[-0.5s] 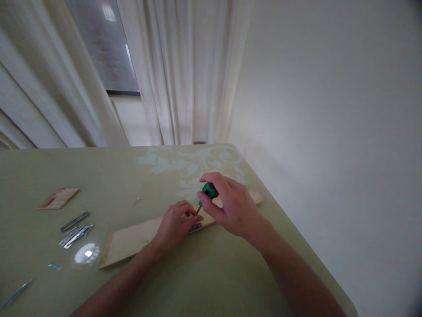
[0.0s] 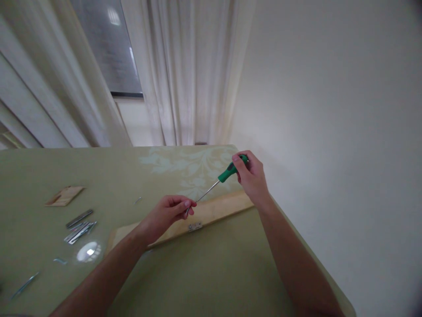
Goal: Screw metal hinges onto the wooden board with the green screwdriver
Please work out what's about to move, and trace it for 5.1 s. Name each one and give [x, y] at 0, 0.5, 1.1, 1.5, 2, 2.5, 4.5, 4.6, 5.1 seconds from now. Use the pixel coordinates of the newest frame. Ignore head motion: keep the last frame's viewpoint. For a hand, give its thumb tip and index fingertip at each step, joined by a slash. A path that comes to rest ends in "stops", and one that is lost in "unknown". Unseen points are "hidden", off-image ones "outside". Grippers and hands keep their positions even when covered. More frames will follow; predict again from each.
green screwdriver: [224, 176] [230, 180] [201, 198] [195, 205] [186, 213] [189, 216] hidden [183, 216] [187, 218]
small silver screw: [187, 213] [179, 206] [173, 199] stops
left hand: [192, 201]/[195, 208] [174, 196]/[175, 198] [193, 229]/[192, 228] [191, 226]/[190, 228] [192, 228]/[189, 229] [192, 226]/[190, 229] [194, 223]/[193, 228] [193, 224]/[192, 227] [187, 222]/[191, 192]
right hand: [234, 155]/[234, 160] [234, 159]/[234, 162] [195, 188]/[198, 185] [189, 210]/[183, 198] [178, 207]/[187, 203] [198, 208]/[205, 204] [171, 221]/[179, 217] [154, 203]/[167, 195] [174, 193]/[187, 214]

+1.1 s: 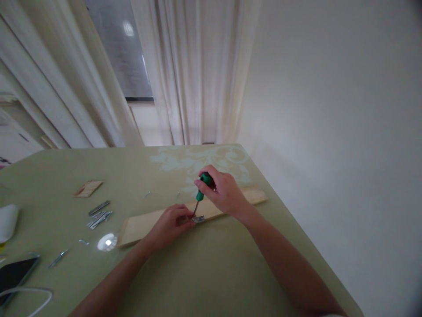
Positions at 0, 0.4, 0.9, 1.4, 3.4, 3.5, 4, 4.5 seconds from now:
green screwdriver: [202, 191] [196, 198] [187, 205] [191, 208] hidden [185, 208] [187, 208] [184, 199]
left hand: [196, 222]/[196, 221] [195, 219]/[194, 222] [195, 222]/[193, 222] [195, 219]/[193, 222] [197, 217]/[196, 221] [197, 218]/[196, 221] [189, 213]/[194, 187] [180, 165]/[198, 157]
right hand: [196, 182]/[200, 180] [189, 202]/[185, 190] [180, 199]/[189, 196] [199, 201]/[206, 198] [174, 212]/[182, 209] [159, 194]/[171, 189] [175, 185]/[188, 205] [191, 175]/[190, 163]

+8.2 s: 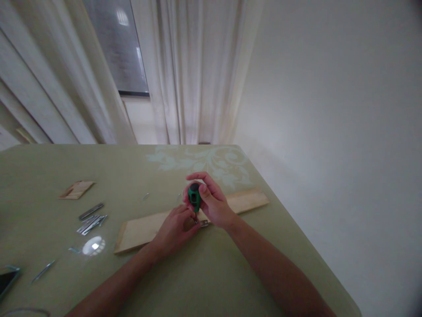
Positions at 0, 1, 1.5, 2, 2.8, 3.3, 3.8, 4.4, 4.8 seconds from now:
green screwdriver: [194, 197] [199, 195] [196, 194] [193, 195] [194, 195] [196, 194] [200, 190] [195, 194] [193, 194]
right hand: [204, 185]/[189, 181] [195, 190]/[194, 183] [189, 203]/[196, 188] [186, 208]/[192, 190] [204, 180]/[186, 191] [196, 190]/[191, 186] [197, 189]/[196, 182] [198, 189]/[189, 195] [194, 194]/[195, 192]

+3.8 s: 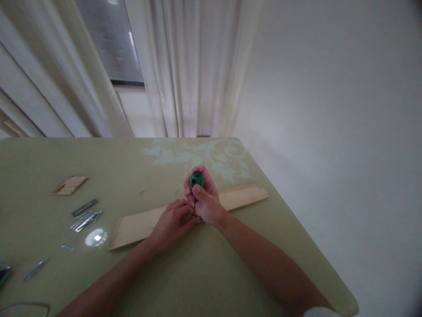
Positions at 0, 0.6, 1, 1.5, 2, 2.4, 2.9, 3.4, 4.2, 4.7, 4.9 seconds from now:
green screwdriver: [196, 186] [191, 190] [189, 190] [188, 190] [190, 190] [192, 189] [191, 189] [202, 184] [200, 187] [194, 193] [199, 191]
right hand: [194, 184]/[193, 177] [194, 184]/[185, 190] [190, 191]/[192, 187] [195, 181]/[185, 189] [199, 179]/[181, 190] [201, 177]/[180, 187] [201, 183]/[185, 178] [213, 170]/[196, 172] [208, 175]/[195, 177] [205, 180]/[182, 192] [200, 197]/[194, 184]

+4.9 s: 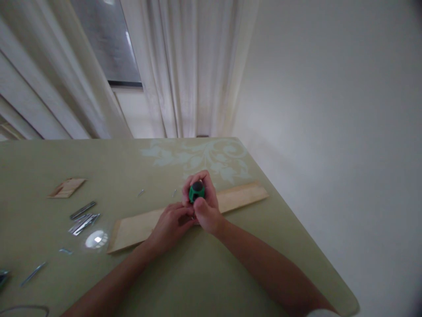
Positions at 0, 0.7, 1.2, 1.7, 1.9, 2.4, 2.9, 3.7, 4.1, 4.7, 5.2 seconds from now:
green screwdriver: [197, 193] [191, 193] [194, 188] [192, 191] [200, 186] [204, 202] [206, 219] [217, 215] [214, 214] [215, 213] [223, 207]
small metal hinge: [196, 223] [196, 223] [196, 223] [196, 223] [196, 223] [196, 223] [194, 222] [205, 212] [203, 215] [206, 217] [211, 211]
small silver screw: hidden hidden hidden [191, 217] [189, 212] [186, 209] [192, 210] [160, 189] [158, 191] [155, 196] [152, 200]
left hand: [195, 218]/[195, 221] [193, 216]/[191, 221] [196, 217]/[193, 223] [195, 215]/[189, 221] [195, 214]/[188, 218] [190, 207]/[190, 209] [197, 207]/[194, 209] [163, 190]/[163, 189] [163, 187]/[163, 190] [160, 192]/[163, 192] [195, 223]/[193, 201]
right hand: [198, 199]/[192, 186] [196, 181]/[182, 183] [191, 188]/[190, 182] [203, 178]/[183, 185] [211, 171]/[195, 176] [187, 210]/[202, 205] [196, 218]/[201, 220] [207, 213]/[214, 218] [205, 214]/[212, 215] [208, 216]/[211, 216] [216, 206]/[219, 209]

